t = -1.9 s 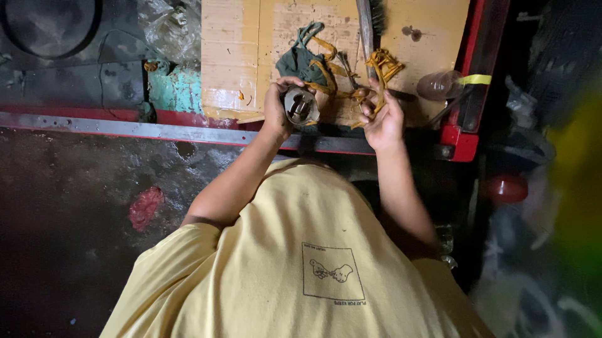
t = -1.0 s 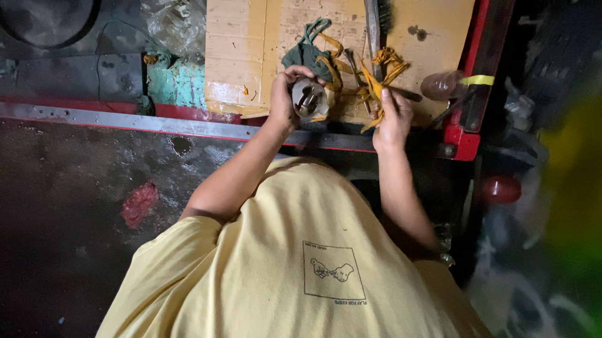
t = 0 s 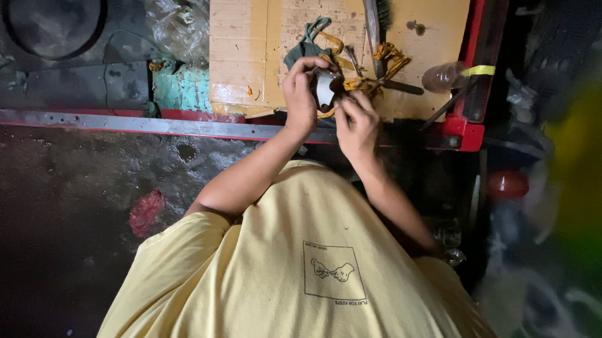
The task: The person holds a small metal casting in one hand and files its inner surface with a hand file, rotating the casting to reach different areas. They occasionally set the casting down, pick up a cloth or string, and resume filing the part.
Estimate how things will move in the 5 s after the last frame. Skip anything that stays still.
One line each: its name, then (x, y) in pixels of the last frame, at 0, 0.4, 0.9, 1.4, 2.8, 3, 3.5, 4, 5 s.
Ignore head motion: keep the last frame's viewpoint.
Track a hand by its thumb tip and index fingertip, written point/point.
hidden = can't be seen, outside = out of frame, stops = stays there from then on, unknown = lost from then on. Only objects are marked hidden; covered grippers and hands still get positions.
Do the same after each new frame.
small gray metal piston casting: (327, 89) (329, 95) (327, 101) (327, 104) (330, 99) (333, 99) (337, 96) (333, 91) (314, 101)
orange cloth strip: (350, 87) (353, 92) (339, 113) (338, 116) (341, 113) (348, 109) (348, 105) (337, 107) (419, 95)
left hand: (305, 70)/(323, 66) (309, 78)/(325, 73) (309, 76)/(325, 79) (316, 77)/(330, 84) (317, 71)/(331, 77) (321, 71)/(334, 75) (323, 75)/(336, 73) (316, 72)/(331, 68) (297, 70)/(318, 71)
right hand: (338, 105)/(339, 100) (336, 109)/(334, 103) (329, 137)/(328, 118) (328, 141)/(327, 119) (328, 143)/(328, 112) (332, 135)/(338, 104) (331, 132)/(338, 107) (327, 127)/(332, 105) (425, 114)/(423, 98)

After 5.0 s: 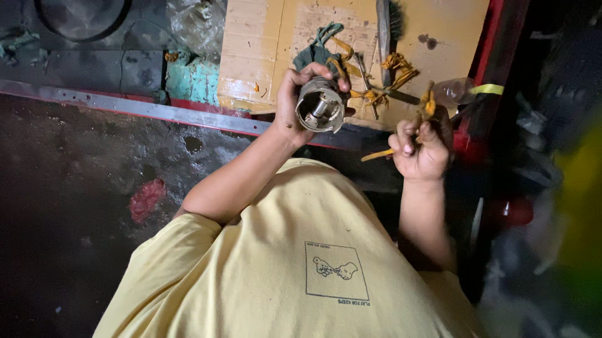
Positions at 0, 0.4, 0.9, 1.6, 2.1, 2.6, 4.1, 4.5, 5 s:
small gray metal piston casting: (320, 106) (328, 105) (336, 102) (323, 108) (317, 113) (309, 114) (332, 118) (344, 110) (343, 122)
orange cloth strip: (425, 111) (416, 107) (363, 109) (341, 120) (374, 129) (390, 120) (381, 132) stops
hand file with dark handle: (401, 97) (401, 97) (401, 97) (401, 97) (401, 97) (401, 97) (411, 101) (423, 110) (417, 143)
left hand: (306, 74)/(326, 77) (307, 74)/(329, 75) (318, 81)/(332, 77) (306, 86)/(319, 86) (303, 88)/(317, 91) (298, 85)/(313, 90) (320, 100)/(340, 98) (333, 86)/(354, 91) (333, 101)/(356, 106)
right hand: (430, 130)/(429, 114) (420, 127)/(417, 117) (347, 125)/(350, 117) (326, 144)/(327, 118) (365, 132)/(364, 124) (397, 124)/(401, 120) (411, 115)/(418, 108) (440, 140)/(443, 126) (432, 166)/(436, 156)

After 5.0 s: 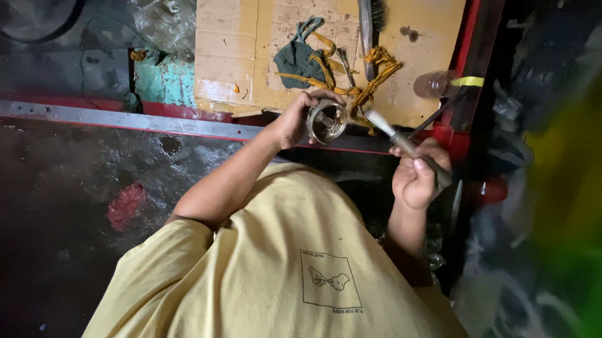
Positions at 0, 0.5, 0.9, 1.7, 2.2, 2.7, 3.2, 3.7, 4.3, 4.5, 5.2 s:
small gray metal piston casting: (327, 121) (317, 129) (313, 138) (333, 126) (331, 124) (317, 119) (307, 114) (300, 109) (291, 99) (290, 93) (289, 92)
hand file with dark handle: (404, 144) (383, 173) (353, 185) (374, 176) (356, 167) (313, 163) (300, 161) (296, 159) (287, 155) (285, 157) (285, 143)
left hand: (316, 100)/(340, 103) (308, 105)/(325, 132) (307, 111)/(323, 136) (342, 100)/(337, 124) (331, 103)/(339, 120) (320, 95)/(319, 115) (305, 88)/(308, 102) (296, 84)/(309, 103) (286, 74)/(304, 88) (286, 68)/(303, 85) (282, 66)/(300, 84)
right hand: (419, 162)/(421, 152) (383, 175)/(396, 172) (351, 185)/(373, 186) (365, 174)/(384, 174) (347, 164)/(364, 161) (313, 155)/(324, 155) (301, 155)/(307, 151) (298, 151)/(303, 151) (292, 147)/(301, 149) (292, 147)/(302, 151) (289, 134)/(301, 136)

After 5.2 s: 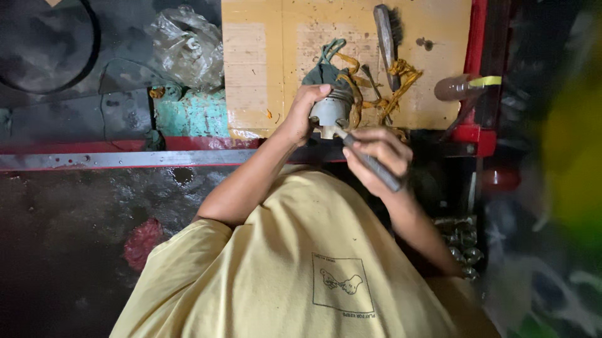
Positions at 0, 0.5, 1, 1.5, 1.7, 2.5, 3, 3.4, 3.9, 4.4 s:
small gray metal piston casting: (331, 111) (329, 115) (325, 114) (327, 116) (329, 120) (317, 104) stops
hand file with dark handle: (367, 159) (361, 162) (355, 168) (358, 169) (365, 162) (353, 162) (353, 170) (350, 162) (352, 162) (352, 168)
left hand: (326, 88)/(339, 102) (324, 92)/(331, 106) (320, 90)/(327, 105) (321, 95)/(336, 107) (323, 95)/(332, 110) (304, 84)/(332, 90) (303, 81)/(329, 86) (302, 82)/(327, 86) stops
right hand: (346, 150)/(361, 150) (340, 153)/(353, 153) (338, 158)/(349, 158) (343, 159)/(357, 159) (344, 154)/(360, 155) (336, 155)/(351, 156) (336, 161)/(349, 161) (334, 157)/(349, 158) (335, 155)/(348, 155) (336, 160)/(351, 161)

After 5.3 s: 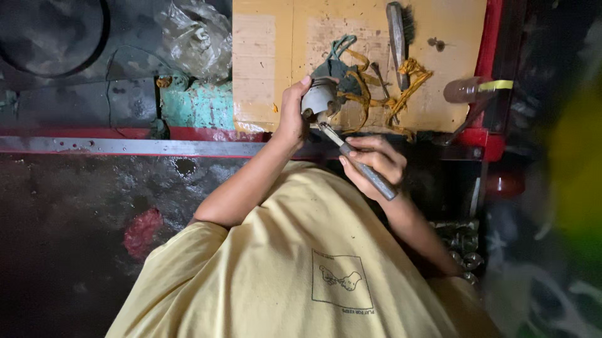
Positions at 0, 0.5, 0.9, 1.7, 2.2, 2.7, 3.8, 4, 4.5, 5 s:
hand file with dark handle: (357, 162) (354, 159) (354, 160) (349, 150) (362, 151) (363, 168) (356, 159) (355, 155) (361, 151) (365, 163)

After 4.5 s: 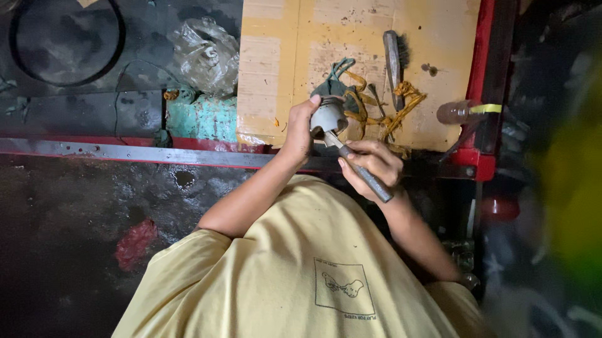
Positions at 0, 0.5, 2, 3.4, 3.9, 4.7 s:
small gray metal piston casting: (327, 116) (327, 120) (332, 132) (352, 158) (360, 163) (360, 158)
hand file with dark handle: (358, 167) (362, 179) (363, 183) (387, 206) (384, 218) (387, 205)
left hand: (313, 96)/(336, 102) (317, 100)/(332, 112) (324, 112)/(341, 122) (353, 137)/(358, 152) (361, 145)/(367, 155) (359, 138)/(358, 149)
right hand: (344, 160)/(355, 160) (345, 166)/(356, 170) (346, 170)/(362, 173) (370, 198)/(389, 195) (368, 203)/(386, 207) (370, 190)/(385, 199)

